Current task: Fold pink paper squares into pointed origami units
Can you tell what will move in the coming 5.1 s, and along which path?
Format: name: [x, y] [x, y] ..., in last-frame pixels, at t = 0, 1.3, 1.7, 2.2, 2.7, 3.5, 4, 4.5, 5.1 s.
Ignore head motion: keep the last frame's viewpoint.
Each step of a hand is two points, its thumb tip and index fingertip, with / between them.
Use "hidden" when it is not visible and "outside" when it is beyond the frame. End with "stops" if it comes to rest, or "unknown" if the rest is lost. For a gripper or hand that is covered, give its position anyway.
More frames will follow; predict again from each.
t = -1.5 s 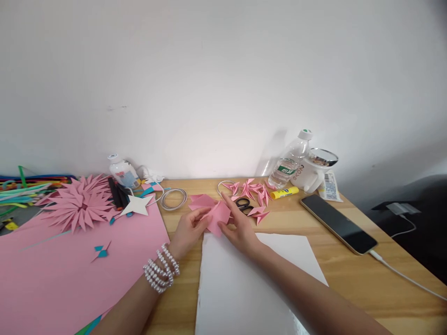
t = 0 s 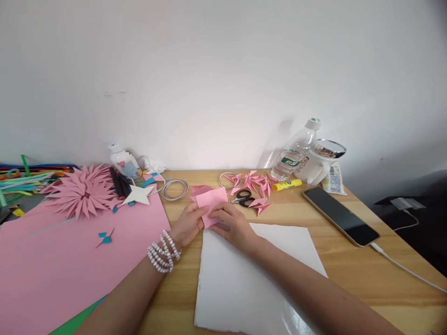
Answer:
pink paper square: [212, 204] [216, 201] [218, 204] [219, 208] [219, 210] [218, 210] [220, 209] stops
left hand: [214, 205]/[219, 201] [217, 212]/[221, 204] [217, 212]/[218, 210] [216, 212]/[219, 205] [215, 211]/[217, 207] [216, 211]/[214, 212] stops
right hand: [212, 226]/[209, 220] [216, 215]/[215, 208] [216, 215]/[220, 205] [221, 211]/[221, 203] [224, 210]/[219, 202] [221, 213]/[219, 203] [220, 211]/[234, 184] [220, 210]/[226, 195] [221, 210]/[227, 199]

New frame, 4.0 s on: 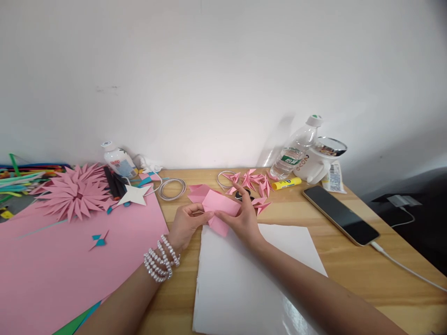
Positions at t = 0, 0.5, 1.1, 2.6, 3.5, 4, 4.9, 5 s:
pink paper square: [219, 209] [221, 209] [221, 210] [224, 208] [223, 208] [210, 209] [215, 234] [215, 233]
left hand: [216, 214]/[213, 215] [217, 213]/[216, 212] [213, 210]/[214, 213] [221, 216]/[213, 224] [217, 210]/[215, 219] [205, 204]/[207, 208] [214, 219]/[213, 224] [213, 218]/[212, 223]
right hand: [219, 211]/[233, 184] [219, 211]/[225, 195] [220, 211]/[226, 199] [222, 208]/[229, 199] [221, 207]/[226, 200] [219, 211]/[221, 193] [219, 216]/[216, 209] [220, 215]/[217, 208]

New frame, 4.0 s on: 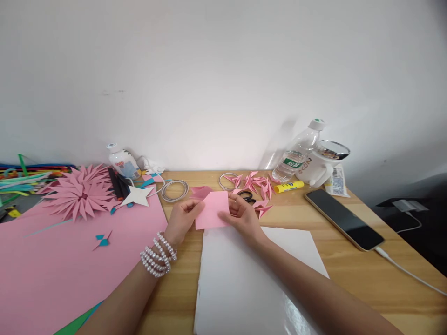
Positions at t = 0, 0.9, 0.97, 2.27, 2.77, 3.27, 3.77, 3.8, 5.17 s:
pink paper square: [212, 210] [217, 236] [217, 235] [214, 212] [215, 202] [216, 201] [218, 200] [218, 200] [220, 208]
left hand: [208, 205]/[209, 210] [216, 221]/[215, 225] [215, 220]/[214, 224] [210, 207]/[210, 210] [210, 206]/[212, 204] [211, 208]/[215, 203] [217, 217]/[219, 204] [217, 216]/[219, 204] [214, 211]/[216, 210]
right hand: [221, 213]/[223, 194] [221, 218]/[218, 211] [222, 217]/[219, 210] [229, 204]/[227, 196] [214, 225]/[214, 216] [215, 223]/[215, 214] [218, 215]/[220, 211] [218, 217]/[220, 211] [225, 208]/[220, 203]

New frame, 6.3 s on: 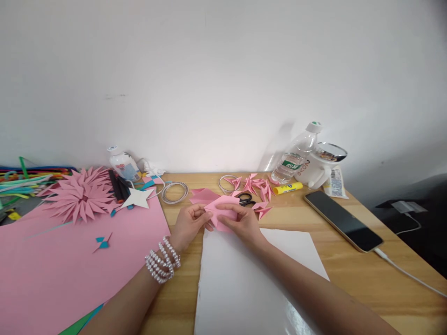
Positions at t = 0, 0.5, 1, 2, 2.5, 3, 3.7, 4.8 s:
left hand: [215, 212]/[215, 212] [216, 212]/[214, 213] [217, 214]/[213, 215] [213, 211]/[214, 215] [215, 213]/[213, 218] [219, 218]/[215, 226] [222, 222]/[215, 228] [215, 216]/[213, 222]

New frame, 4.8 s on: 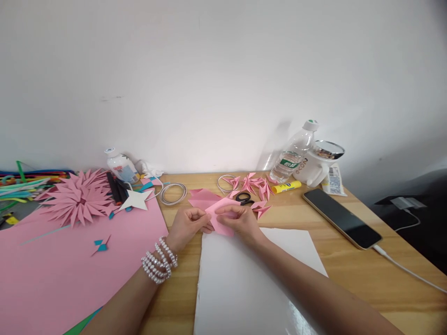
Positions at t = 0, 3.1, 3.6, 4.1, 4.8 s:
pink paper square: [221, 216] [222, 228] [217, 225] [216, 228] [215, 231]

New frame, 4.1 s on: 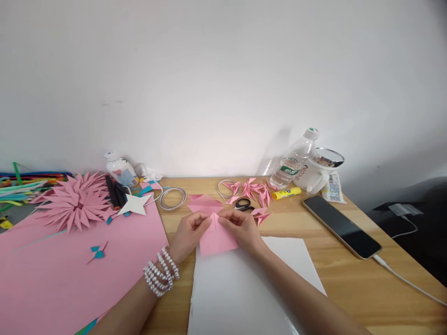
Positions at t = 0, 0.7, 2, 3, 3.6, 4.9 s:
pink paper square: [217, 235] [215, 239] [215, 242] [218, 242] [221, 237] [211, 218]
left hand: [214, 219]/[212, 227] [215, 222]/[216, 226] [217, 222]/[212, 235] [218, 227]/[219, 233] unknown
right hand: [219, 220]/[219, 221] [218, 223]/[218, 226] [218, 222]/[215, 227] [219, 221]/[221, 225] [223, 216]/[225, 222] [216, 231]/[225, 222]

